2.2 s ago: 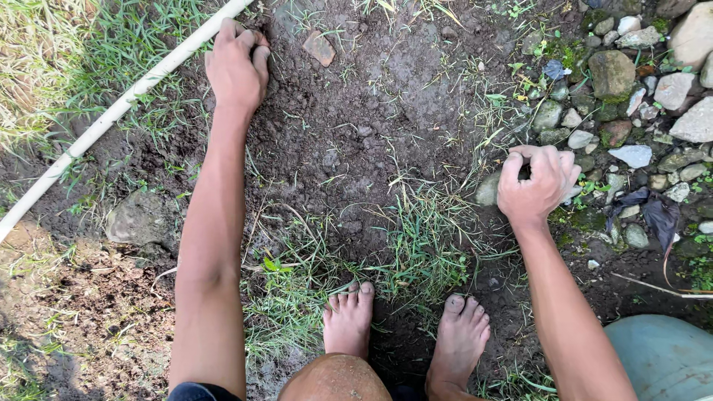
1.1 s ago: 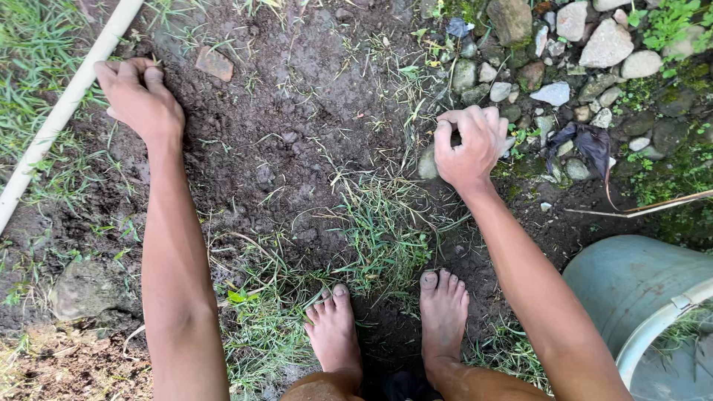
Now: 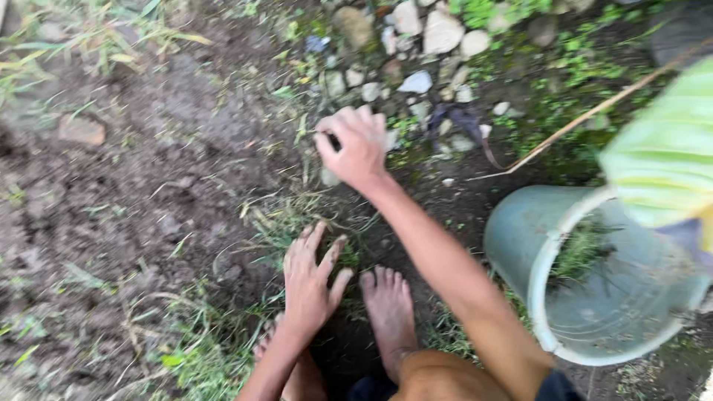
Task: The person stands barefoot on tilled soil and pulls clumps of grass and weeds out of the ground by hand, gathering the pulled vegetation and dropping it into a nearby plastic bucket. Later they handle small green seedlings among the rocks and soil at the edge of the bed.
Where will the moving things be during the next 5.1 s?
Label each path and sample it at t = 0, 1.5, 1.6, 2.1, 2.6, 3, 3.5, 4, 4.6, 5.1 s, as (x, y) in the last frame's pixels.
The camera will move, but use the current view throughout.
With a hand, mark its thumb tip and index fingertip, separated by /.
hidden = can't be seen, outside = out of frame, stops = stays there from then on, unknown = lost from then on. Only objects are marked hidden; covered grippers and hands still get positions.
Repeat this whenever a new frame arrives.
small green weed sprig: hidden hidden hidden hidden hidden hidden hidden hidden (290, 63) (304, 199)
left hand: (349, 272)/(341, 239) (342, 265)/(306, 233) (344, 265)/(315, 231) (347, 263)/(321, 230) (346, 263)/(321, 230) (345, 263)/(319, 236) (346, 263)/(326, 238) (347, 264)/(327, 240) (345, 262)/(328, 241) (343, 261)/(321, 239)
right hand: (318, 136)/(322, 133) (301, 209)/(296, 207) (294, 152)/(291, 145) (289, 90)/(289, 90) (306, 61)/(314, 58) (311, 94)/(292, 79) (304, 84)/(300, 82) (298, 65)/(297, 53) (294, 66)/(297, 62) (313, 186)/(304, 184)

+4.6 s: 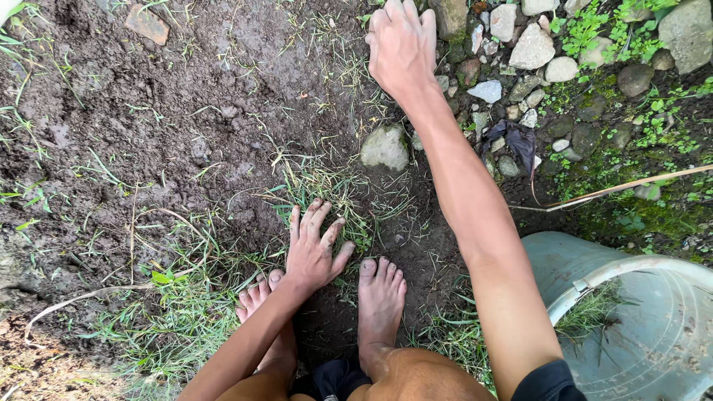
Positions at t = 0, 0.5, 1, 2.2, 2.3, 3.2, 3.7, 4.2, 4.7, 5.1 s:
small green weed sprig: (369, 31) (340, 168) hidden hidden hidden hidden hidden hidden hidden hidden
small tuft of grass: hidden (357, 75) (357, 75) (356, 75) (356, 74) (357, 68) (357, 64) (348, 73) (354, 41) (341, 208)
right hand: (371, 35)/(376, 32) (354, 159)/(344, 154) (357, 88)/(360, 61) (363, 85)/(358, 65) (364, 84)/(359, 64) (355, 78)/(369, 76) (367, 62)/(366, 55) (357, 67)/(360, 67) (364, 38)/(368, 37) (355, 198)/(348, 192)

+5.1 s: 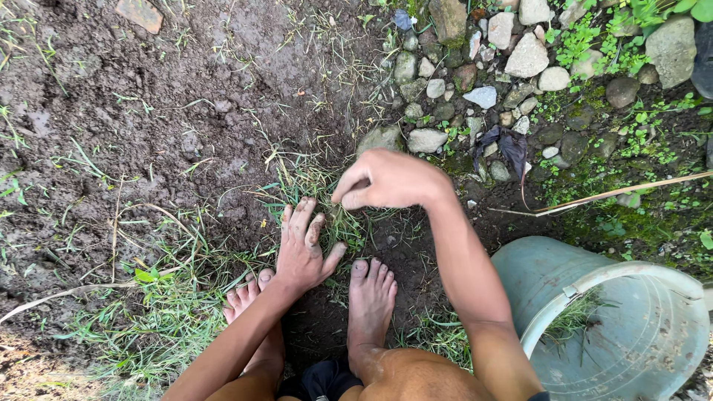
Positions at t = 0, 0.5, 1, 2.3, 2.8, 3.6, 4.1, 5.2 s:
left hand: (344, 245)/(322, 213) (344, 245)/(324, 208) (342, 244)/(323, 210) (353, 79)/(362, 55) (339, 74)/(350, 65) (339, 78)/(349, 68) (343, 71)/(342, 70) (357, 78)/(357, 77)
right hand: (349, 198)/(342, 192) (320, 117)/(314, 101) (325, 92)/(319, 92) (372, 103)/(377, 106) (371, 109)/(376, 110) stops

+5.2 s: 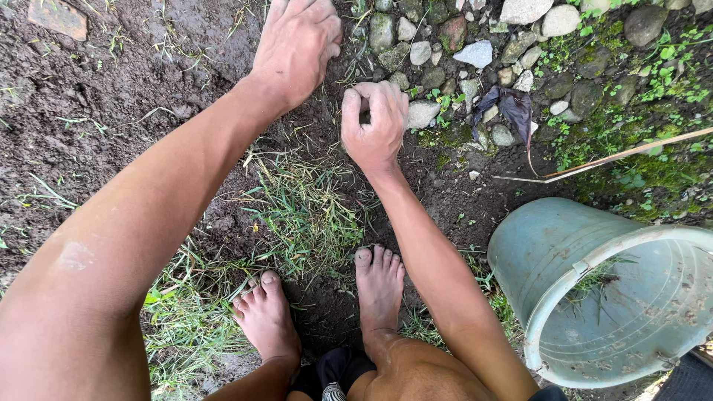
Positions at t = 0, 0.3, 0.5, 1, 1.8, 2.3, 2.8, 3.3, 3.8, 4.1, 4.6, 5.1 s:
left hand: (328, 45)/(328, 44) (305, 30)/(318, 26) (309, 24)/(320, 21) (305, 74)/(319, 68) (313, 24)/(315, 17) (306, 48)/(314, 27) (315, 61)/(327, 42) (311, 36)/(325, 10) (310, 53)/(320, 31) (312, 60)/(320, 44) (340, 168)/(328, 159) (309, 74)/(298, 45)

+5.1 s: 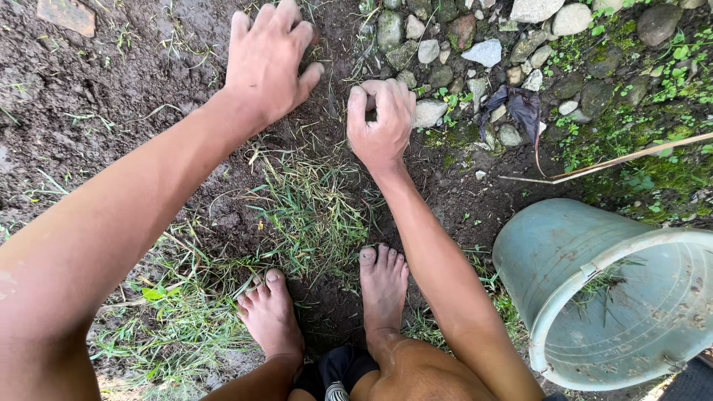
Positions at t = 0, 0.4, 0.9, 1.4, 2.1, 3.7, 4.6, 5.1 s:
left hand: (315, 71)/(305, 42) (313, 67)/(304, 44) (304, 59)/(310, 48) (317, 66)/(297, 43) (314, 59)/(297, 37) (311, 64)/(310, 44) (331, 77)/(312, 64) (310, 68)/(308, 47)

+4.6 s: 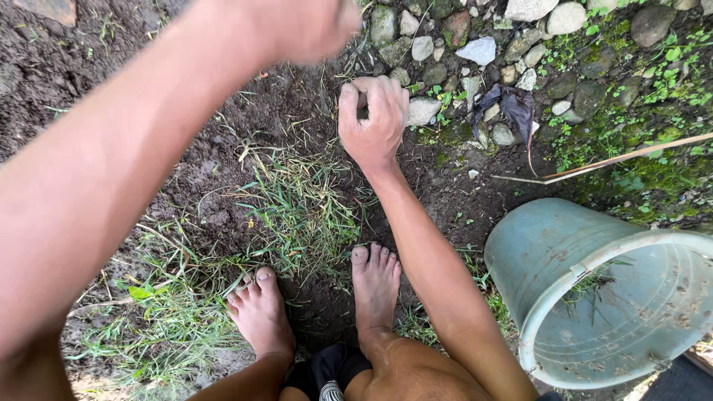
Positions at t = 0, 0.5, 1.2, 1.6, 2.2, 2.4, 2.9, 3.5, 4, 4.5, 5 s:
left hand: (324, 73)/(305, 59) (303, 63)/(300, 41) (294, 54)/(306, 48) (305, 48)/(301, 45) (305, 35)/(296, 17) (308, 69)/(299, 63) (313, 63)/(305, 58) (319, 60)/(315, 53) (327, 49)/(324, 36) (310, 57)/(316, 34) (323, 64)/(323, 54)
right hand: (346, 76)/(350, 82) (346, 75)/(349, 82) (346, 77)/(350, 83) (345, 77)/(349, 85) (345, 77)/(349, 83) (346, 78)/(350, 84) (347, 79)/(351, 85) (346, 81)/(350, 87) (321, 88)/(335, 82) (337, 75)/(344, 75) (339, 72)/(345, 72)

